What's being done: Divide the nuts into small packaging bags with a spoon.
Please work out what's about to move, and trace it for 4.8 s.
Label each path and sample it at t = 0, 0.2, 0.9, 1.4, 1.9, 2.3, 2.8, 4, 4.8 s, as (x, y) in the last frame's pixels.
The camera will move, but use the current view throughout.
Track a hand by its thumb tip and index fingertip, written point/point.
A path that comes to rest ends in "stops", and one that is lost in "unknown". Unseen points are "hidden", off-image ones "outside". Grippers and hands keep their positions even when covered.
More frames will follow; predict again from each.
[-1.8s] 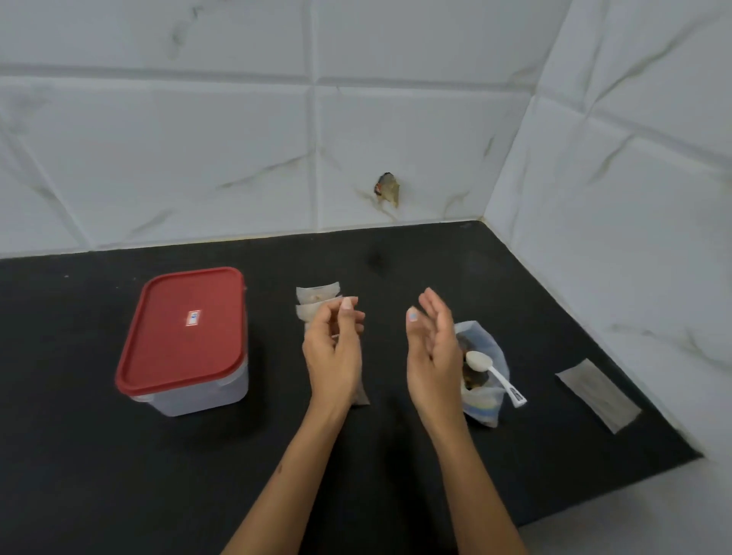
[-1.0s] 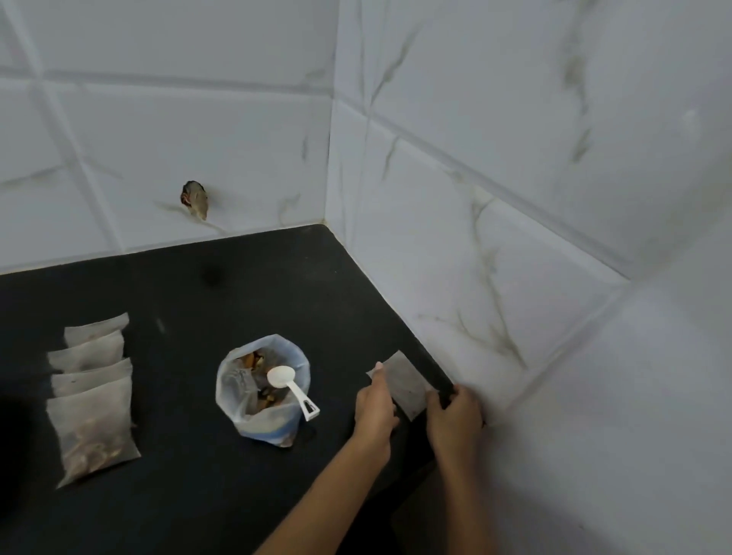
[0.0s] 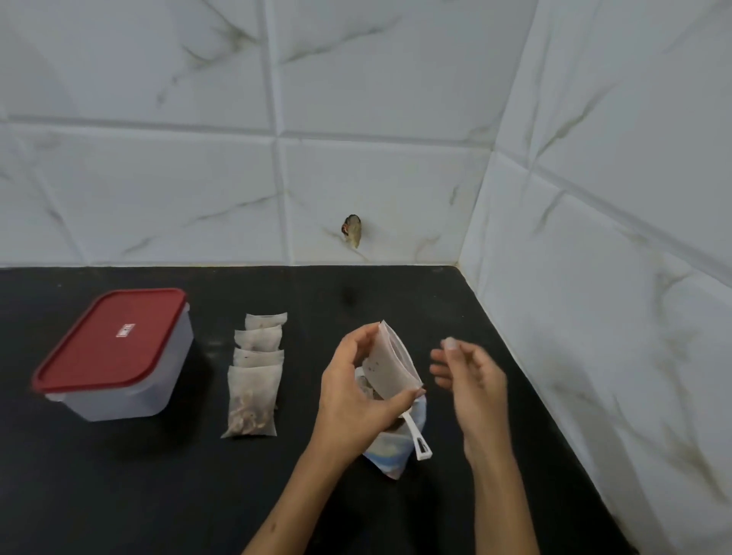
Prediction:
small translucent zip bag: (391, 365) (367, 355) (339, 355) (342, 371) (352, 358) (335, 367) (325, 376) (335, 341) (340, 391)
white plastic measuring spoon: (411, 423) (411, 423) (411, 423) (412, 413) (415, 401) (416, 406) (409, 414) (421, 408) (414, 391)
blue and white plastic bag of nuts: (392, 435) (392, 435) (392, 435) (392, 435) (391, 395) (383, 403) (377, 405) (381, 393) (387, 389)
left hand: (424, 391)/(387, 325) (395, 385)/(371, 315) (362, 361)/(347, 332) (367, 367)/(339, 354) (376, 364)/(359, 348) (365, 374)/(351, 355) (341, 365)/(324, 361) (357, 342)/(346, 326) (382, 369)/(348, 378)
right hand: (447, 342)/(441, 342) (385, 351)/(390, 344) (348, 350)/(347, 336) (404, 424)/(425, 422) (412, 413)/(423, 398) (412, 416)/(420, 397) (409, 424)/(412, 407) (423, 414)/(437, 387) (417, 397)/(428, 386)

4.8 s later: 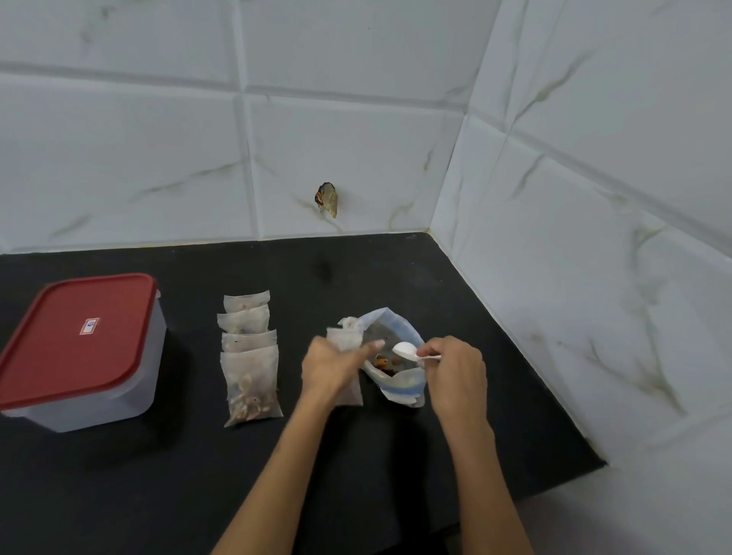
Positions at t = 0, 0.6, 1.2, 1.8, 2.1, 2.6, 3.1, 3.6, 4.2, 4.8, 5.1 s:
small translucent zip bag: (345, 364) (365, 380) (363, 383) (370, 384) (368, 385) (377, 385) (374, 386) (401, 349) (400, 347) (368, 376) (371, 382)
white plastic measuring spoon: (415, 355) (418, 359) (421, 363) (417, 362) (399, 367) (414, 379) (421, 367) (441, 328) (417, 332) (420, 380) (423, 400)
blue and white plastic bag of nuts: (391, 356) (398, 364) (397, 366) (400, 364) (398, 364) (410, 369) (410, 370) (419, 378) (419, 378) (419, 378) (412, 379)
left hand: (389, 338)/(348, 350) (387, 371)/(361, 365) (387, 368)/(361, 365) (394, 373)/(372, 362) (402, 377)/(383, 363) (409, 381)/(387, 364) (411, 382)/(376, 367) (419, 350)/(391, 331) (431, 348)/(396, 326) (393, 362)/(360, 361) (393, 372)/(364, 370)
right hand: (421, 360)/(428, 349) (418, 376)/(423, 363) (427, 370)/(429, 353) (420, 365)/(425, 356) (408, 364)/(403, 362) (422, 379)/(416, 380) (429, 372)/(423, 368) (453, 338)/(446, 328) (429, 360)/(429, 345) (427, 375)/(425, 362) (425, 385)/(425, 377)

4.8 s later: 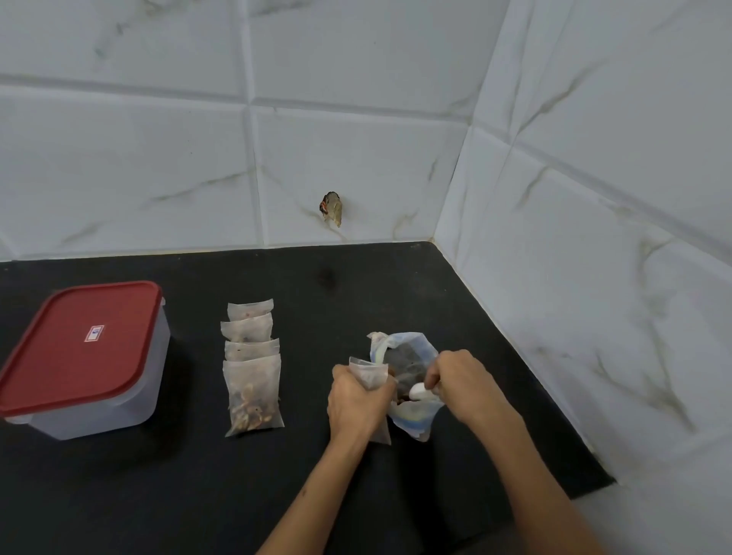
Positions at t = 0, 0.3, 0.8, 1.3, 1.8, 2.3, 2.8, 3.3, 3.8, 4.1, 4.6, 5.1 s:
small translucent zip bag: (371, 387) (373, 393) (377, 410) (389, 432) (391, 436) (387, 424) (389, 424) (396, 396) (426, 375) (421, 374) (392, 376) (387, 423)
white plastic measuring spoon: (423, 391) (426, 413) (435, 405) (427, 428) (439, 415) (426, 405) (437, 407) (452, 391) (454, 365) (435, 358) (463, 370) (435, 434)
blue and white plastic bag of nuts: (409, 382) (414, 392) (425, 407) (426, 408) (423, 408) (421, 404) (425, 408) (448, 422) stops
left hand: (396, 373)/(363, 371) (395, 383)/(366, 380) (402, 393)/(370, 393) (410, 434)/(382, 420) (419, 428)/(388, 423) (409, 423)/(392, 410) (411, 426)/(390, 402) (424, 400)/(394, 385) (451, 372)/(418, 354) (452, 374)/(414, 352) (414, 377)/(386, 365) (407, 406)/(384, 409)
right hand: (430, 387)/(428, 373) (428, 397)/(428, 389) (441, 408)/(432, 387) (424, 433)/(427, 420) (448, 428)/(440, 412) (438, 400)/(429, 396) (446, 411)/(437, 407) (461, 397)/(458, 390) (461, 364)/(455, 351) (447, 373)/(448, 355) (475, 369)/(464, 353) (440, 423)/(438, 414)

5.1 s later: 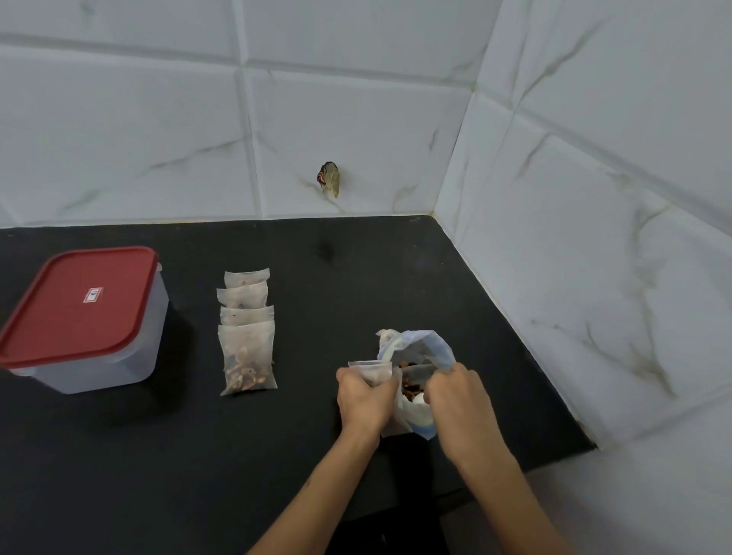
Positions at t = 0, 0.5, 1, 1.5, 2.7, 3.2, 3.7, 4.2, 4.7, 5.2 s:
small translucent zip bag: (375, 386) (370, 394) (385, 395) (387, 387) (391, 401) (392, 399) (384, 392) (378, 362) (386, 346) (384, 343)
white plastic measuring spoon: (421, 397) (421, 382) (421, 370) (435, 377) (436, 387) (443, 393) (446, 384) (450, 350) (406, 339) (392, 337)
blue and white plastic bag of nuts: (416, 378) (409, 373) (409, 372) (419, 372) (423, 382) (426, 385) (424, 383) (399, 376) stops
left hand: (395, 371)/(373, 372) (383, 382)/(358, 381) (408, 390)/(383, 384) (409, 389)/(392, 367) (417, 394)/(385, 383) (420, 390)/(386, 381) (425, 381)/(379, 376) (398, 370)/(355, 344) (417, 348)/(379, 329) (413, 350)/(385, 324)
right hand: (426, 386)/(425, 379) (424, 413)/(420, 393) (433, 365)/(427, 359) (444, 381)/(437, 374) (440, 390)/(439, 382) (445, 398)/(437, 388) (447, 390)/(441, 383) (452, 353)/(448, 345) (415, 338)/(408, 322) (400, 343)/(402, 327)

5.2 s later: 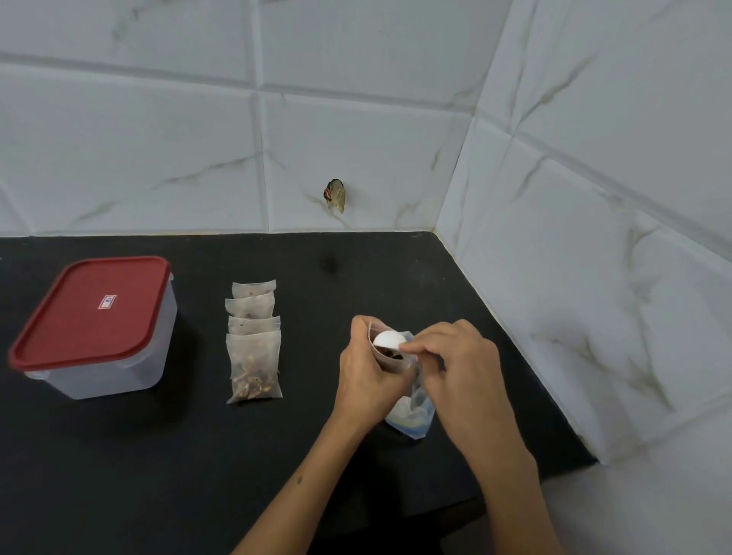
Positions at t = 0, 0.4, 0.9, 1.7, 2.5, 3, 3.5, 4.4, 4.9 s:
small translucent zip bag: (390, 352) (380, 345) (361, 343) (291, 329) (310, 313) (309, 299) (313, 306) (331, 308) (322, 325)
white plastic measuring spoon: (400, 344) (388, 341) (409, 329) (403, 369) stops
left hand: (417, 359)/(391, 334) (409, 351)/(381, 329) (392, 356)/(363, 330) (283, 288)/(309, 319) (322, 285)/(322, 279) (305, 280)/(315, 275) (301, 282)/(315, 292) (310, 291)/(319, 293) (311, 295)/(317, 301)
right hand: (406, 352)/(408, 337) (402, 347)/(394, 342) (424, 344)/(421, 327) (299, 327)/(308, 316) (328, 288)/(335, 265) (328, 268)/(334, 257) (337, 287)/(334, 289) (354, 282)/(350, 283) (320, 302)/(317, 303)

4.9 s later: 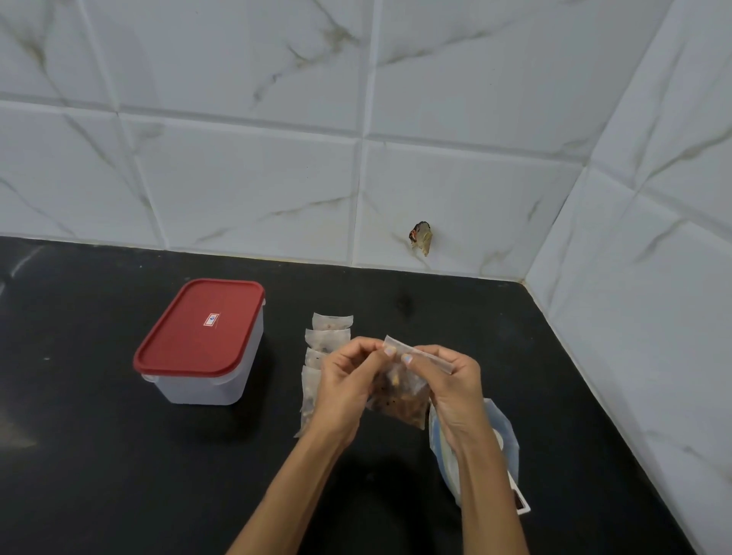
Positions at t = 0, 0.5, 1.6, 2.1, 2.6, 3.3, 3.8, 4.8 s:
small translucent zip bag: (404, 386) (400, 384) (358, 409) (316, 441) (320, 439) stops
white plastic measuring spoon: (507, 471) (507, 471) (507, 471) (507, 471) (507, 471) (503, 462) (511, 458) (518, 447)
left hand: (394, 348)/(400, 356) (392, 346)/(393, 354) (356, 378)/(330, 337) (300, 408)/(308, 407) (295, 399)/(294, 384) (480, 408)/(502, 435) (488, 446)/(497, 428) (500, 475)/(482, 432)
right hand: (401, 356)/(398, 356) (396, 357)/(397, 354) (386, 381)/(380, 383) (348, 409)/(335, 416) (345, 407)/(343, 402) (508, 455)/(511, 459) (509, 463)/(514, 467) (520, 455)/(521, 454)

